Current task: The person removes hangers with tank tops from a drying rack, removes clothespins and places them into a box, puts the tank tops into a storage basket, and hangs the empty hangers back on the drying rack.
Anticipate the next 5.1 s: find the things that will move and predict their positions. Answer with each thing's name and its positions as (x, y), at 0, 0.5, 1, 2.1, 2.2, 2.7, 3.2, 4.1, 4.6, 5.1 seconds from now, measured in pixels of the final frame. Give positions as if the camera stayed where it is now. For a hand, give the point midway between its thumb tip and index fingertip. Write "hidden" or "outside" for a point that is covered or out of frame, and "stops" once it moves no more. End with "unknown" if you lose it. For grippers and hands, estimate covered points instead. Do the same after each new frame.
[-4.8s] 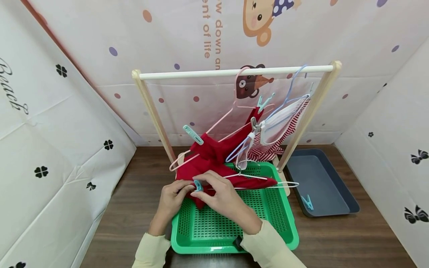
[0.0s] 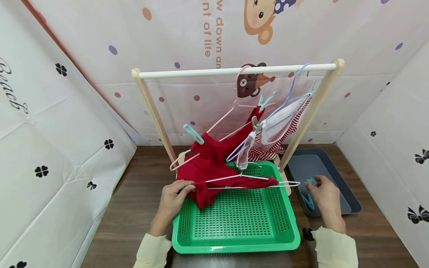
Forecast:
blue clothespin: (311, 181) (304, 183) (304, 184) (303, 188) stops
right hand: (315, 183) (308, 186) (307, 186) (311, 177) (312, 173) (311, 160) (277, 170) (261, 182) stops

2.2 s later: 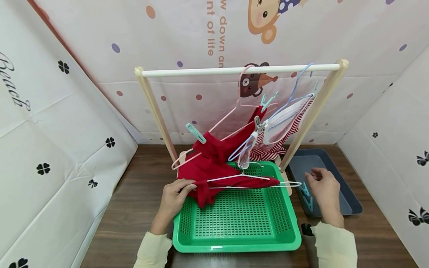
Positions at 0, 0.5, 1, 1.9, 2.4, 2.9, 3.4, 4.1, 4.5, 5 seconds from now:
white wire hanger: (243, 181) (243, 181) (243, 182) (243, 181) (243, 181) (243, 181) (243, 181) (251, 178) stops
left hand: (196, 187) (195, 187) (196, 188) (196, 187) (197, 185) (199, 187) (197, 186) (183, 182) (177, 182) (174, 182)
right hand: (314, 174) (312, 161) (279, 171) (263, 182) (262, 182) (263, 182) (263, 182) (271, 177) stops

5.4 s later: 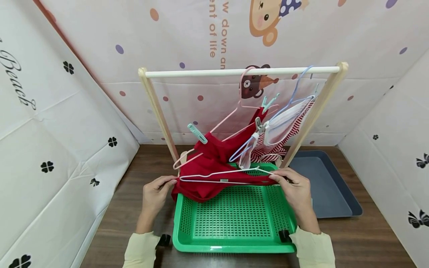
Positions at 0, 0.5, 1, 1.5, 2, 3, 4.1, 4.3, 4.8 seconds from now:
white wire hanger: (251, 176) (246, 180) (242, 180) (238, 182) (235, 182) (214, 179) (193, 183) (191, 184) (183, 182)
left hand: (176, 182) (183, 184) (189, 185) (197, 189) (194, 188) (175, 189) (149, 199) (147, 200) (137, 203)
right hand: (274, 177) (271, 179) (265, 181) (260, 183) (260, 181) (279, 174) (278, 173) (275, 174) (269, 175)

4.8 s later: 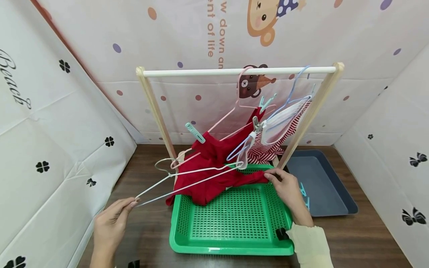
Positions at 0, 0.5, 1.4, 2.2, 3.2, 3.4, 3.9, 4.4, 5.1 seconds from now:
white wire hanger: (181, 182) (169, 180) (144, 177) (159, 154) (166, 145) (166, 144) (168, 145) (168, 147) (166, 149)
red tank top: (209, 180) (209, 180) (209, 180) (204, 182) (204, 182) (199, 182) (201, 180) (194, 174) (198, 185)
left hand: (135, 202) (122, 205) (96, 209) (113, 188) (122, 178) stops
right hand: (267, 175) (267, 174) (267, 174) (252, 177) (198, 167) (198, 166) (201, 164) (202, 151) (189, 165)

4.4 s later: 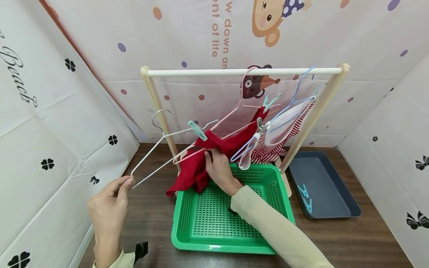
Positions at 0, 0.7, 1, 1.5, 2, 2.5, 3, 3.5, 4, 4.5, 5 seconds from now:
red tank top: (197, 174) (201, 184) (200, 185) (202, 177) (201, 187) (202, 187) (202, 184) (208, 198) (208, 195) (208, 195) (206, 190)
right hand: (205, 151) (192, 164) (193, 163) (204, 155) (196, 170) (197, 165) (201, 160) (198, 180) (203, 163) (199, 163) (205, 167)

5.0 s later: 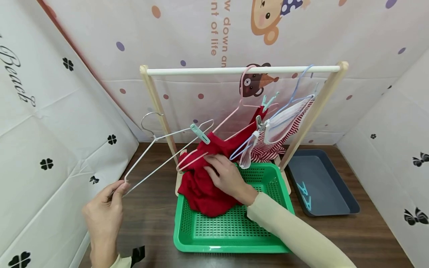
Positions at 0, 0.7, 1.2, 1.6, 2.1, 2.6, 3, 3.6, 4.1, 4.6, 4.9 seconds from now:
white wire hanger: (164, 149) (170, 150) (170, 146) (167, 140) (167, 134) (167, 133) (168, 132) (170, 131) (171, 124) (170, 114) (170, 112)
red tank top: (206, 189) (210, 196) (213, 195) stops
left hand: (123, 183) (128, 182) (128, 180) (127, 177) (126, 171) (126, 169) (127, 169) (129, 168) (129, 160) (129, 150) (129, 147)
right hand: (204, 166) (212, 195) (223, 185) (238, 179) (263, 174) (284, 173) (283, 179) stops

